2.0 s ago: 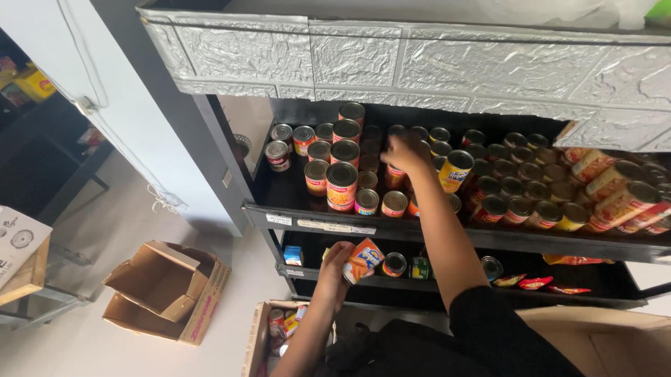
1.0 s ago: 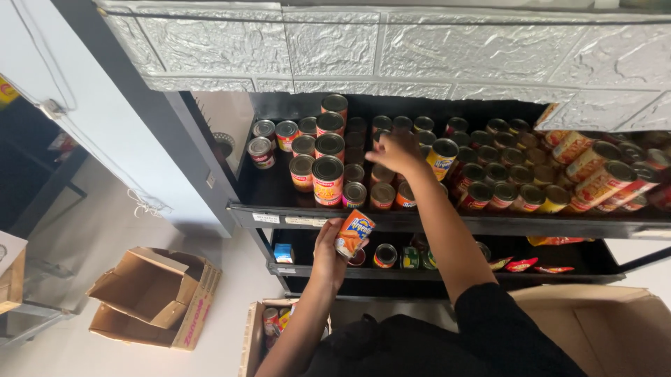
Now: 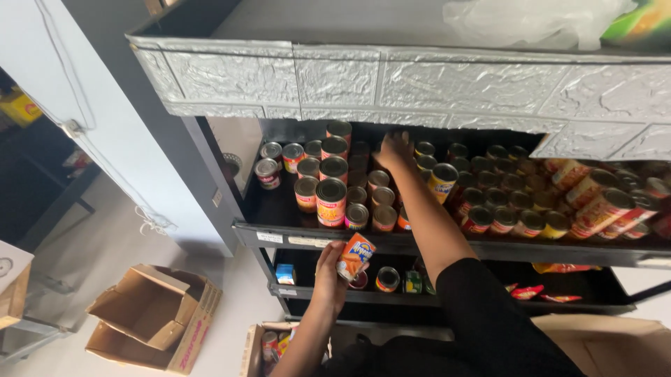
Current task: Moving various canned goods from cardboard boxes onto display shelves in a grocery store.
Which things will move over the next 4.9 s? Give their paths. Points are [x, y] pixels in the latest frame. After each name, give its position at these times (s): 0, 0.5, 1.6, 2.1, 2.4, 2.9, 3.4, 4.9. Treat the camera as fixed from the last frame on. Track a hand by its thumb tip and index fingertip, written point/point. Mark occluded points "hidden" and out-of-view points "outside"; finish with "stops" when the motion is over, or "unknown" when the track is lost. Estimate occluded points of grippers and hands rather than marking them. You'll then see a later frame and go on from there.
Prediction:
orange-labeled can: [355, 257] [355, 254] [382, 210] hidden hidden hidden hidden [376, 242]
left hand: [339, 245]/[344, 244] [338, 242]/[344, 242] [388, 238]/[389, 211] [391, 219]/[378, 199] [389, 224]/[379, 200] [390, 223]/[376, 197] [390, 222]/[374, 201] outside
right hand: [375, 155]/[388, 135] [379, 158]/[387, 149] [374, 147]/[373, 132] [369, 165]/[386, 147] [368, 168]/[384, 150] [367, 181]/[371, 159] [364, 177]/[370, 175] outside

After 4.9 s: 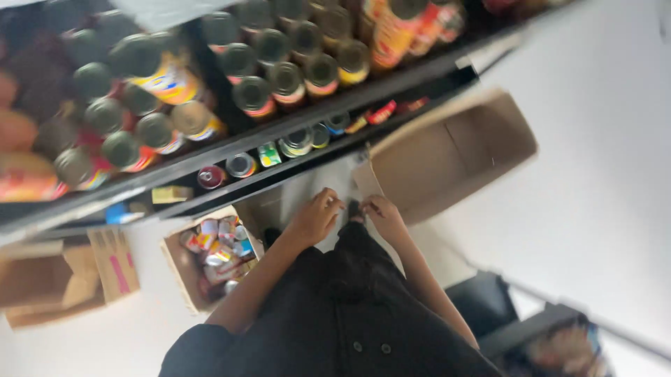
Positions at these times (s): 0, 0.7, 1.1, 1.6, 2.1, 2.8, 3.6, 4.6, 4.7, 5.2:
yellow pull-tab can: hidden hidden hidden hidden hidden hidden [388, 167] [429, 205] [441, 207] [410, 216]
left hand: [335, 216]/[340, 205] [122, 134]/[86, 114] [138, 137]/[79, 105] [135, 141]/[71, 112] [107, 144]/[50, 109] [278, 233]/[283, 223] [391, 206]/[391, 198] [419, 218]/[429, 195] [430, 223]/[441, 198] [407, 237]/[414, 196]
right hand: [366, 211]/[362, 209] [118, 157]/[98, 150] [66, 96]/[62, 90] [85, 49]/[81, 28] [65, 73]/[81, 49] [312, 213]/[315, 213] [431, 226]/[434, 216] [452, 223]/[455, 216] [447, 213]/[448, 209] [406, 213]/[395, 207]

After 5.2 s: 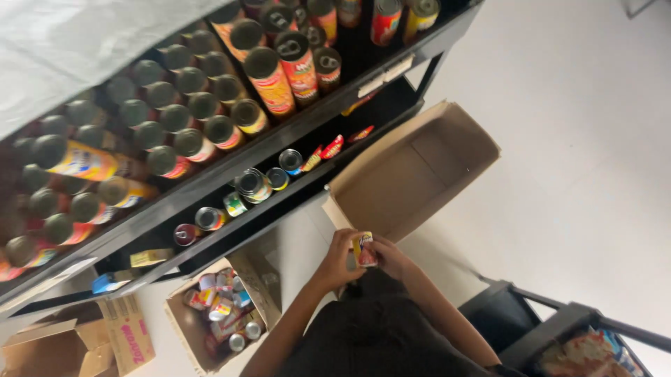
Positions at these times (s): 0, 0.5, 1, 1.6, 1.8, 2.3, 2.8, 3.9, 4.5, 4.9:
yellow pull-tab can: [364, 249] [367, 169] [404, 49] [397, 35] [396, 45] [370, 72] [365, 75] outside outside outside
red can with blue patch: hidden outside outside outside outside outside outside outside outside [346, 6]
yellow pull-tab can: [421, 18] [421, 18] [421, 18] [421, 18] [421, 18] [421, 18] [421, 18] hidden outside [387, 1]
left hand: [365, 271]/[360, 230] [380, 178]/[357, 153] [417, 65]/[394, 28] [411, 47]/[386, 10] [413, 58]/[385, 22] [384, 80]/[342, 62] [375, 80]/[336, 69] outside outside outside/[325, 7]
right hand: [368, 243]/[360, 238] [402, 152]/[386, 155] [382, 25]/outside [341, 11]/outside [339, 3]/outside outside [338, 12]/outside outside outside outside

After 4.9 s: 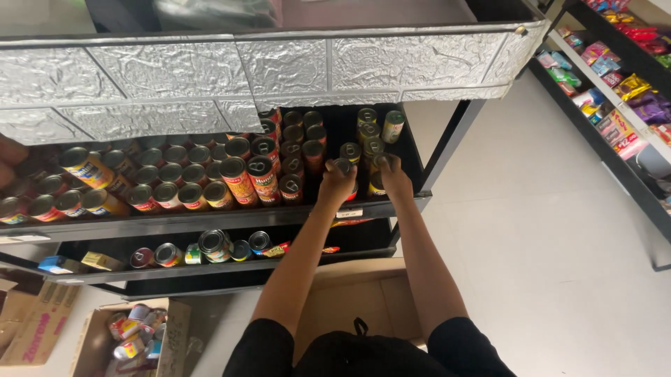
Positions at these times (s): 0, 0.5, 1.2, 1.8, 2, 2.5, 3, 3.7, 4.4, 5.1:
red can with blue patch: [343, 168] [359, 166] [356, 171] [344, 189] stops
yellow pull-tab can: [379, 178] [380, 183] [379, 189] [370, 201] stops
left hand: [355, 168]/[329, 161] [342, 149]/[333, 155] [345, 160]/[335, 157] [294, 359]/[286, 334] [290, 362]/[279, 342] outside/[240, 373] outside outside outside outside
right hand: [384, 158]/[391, 155] [386, 151]/[387, 149] [395, 159]/[394, 144] [341, 338]/[329, 323] [333, 341]/[322, 333] [319, 352]/[315, 346] outside outside outside outside

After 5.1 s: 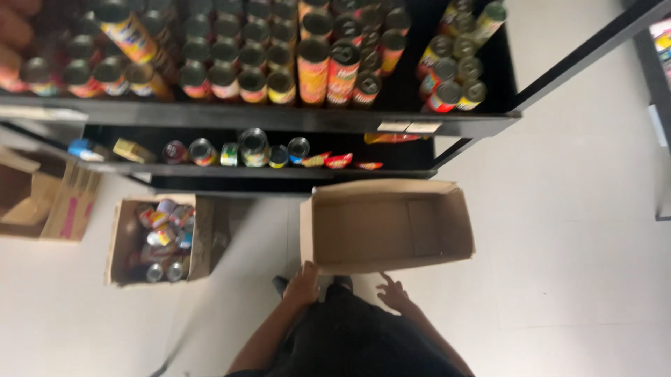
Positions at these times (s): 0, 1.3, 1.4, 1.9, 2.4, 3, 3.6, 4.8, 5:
large plain cardboard box: [386, 226] [376, 237] [376, 245] [310, 265] [216, 304] [282, 249] [336, 258] [431, 238] [424, 236]
left hand: [319, 286]/[317, 266] [313, 283]/[315, 275] [315, 289]/[315, 283] [269, 308]/[268, 297] [242, 312]/[247, 308] [252, 306]/[259, 303] [309, 277]/[303, 241] [404, 252]/[409, 241] [398, 245]/[404, 234]
right hand: [377, 296]/[376, 289] [392, 282]/[391, 285] [395, 284]/[395, 286] [357, 277]/[357, 277] [291, 284]/[290, 282] [308, 291]/[299, 288] [357, 310]/[356, 300] [476, 253]/[467, 239] [469, 251]/[462, 238]

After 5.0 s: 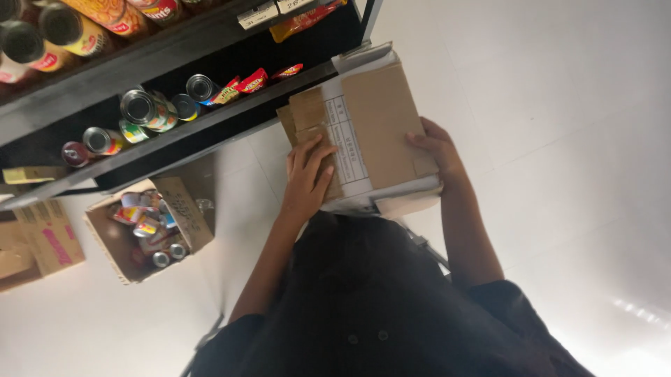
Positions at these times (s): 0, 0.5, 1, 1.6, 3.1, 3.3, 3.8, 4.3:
large plain cardboard box: [363, 136] [393, 136] [480, 140] outside [424, 58] [416, 45] stops
left hand: [331, 167]/[333, 150] [345, 153]/[327, 127] [397, 164]/[386, 146] [474, 108]/[453, 92] [466, 111]/[444, 104] [471, 112]/[448, 115] [465, 139]/[455, 143] [442, 183]/[433, 182]
right hand: [410, 136]/[402, 121] [435, 160]/[438, 141] [505, 180]/[516, 160] [605, 51]/[606, 33] [462, 95]/[443, 88] [461, 88]/[443, 84] [461, 89]/[446, 88] [432, 140]/[429, 147]

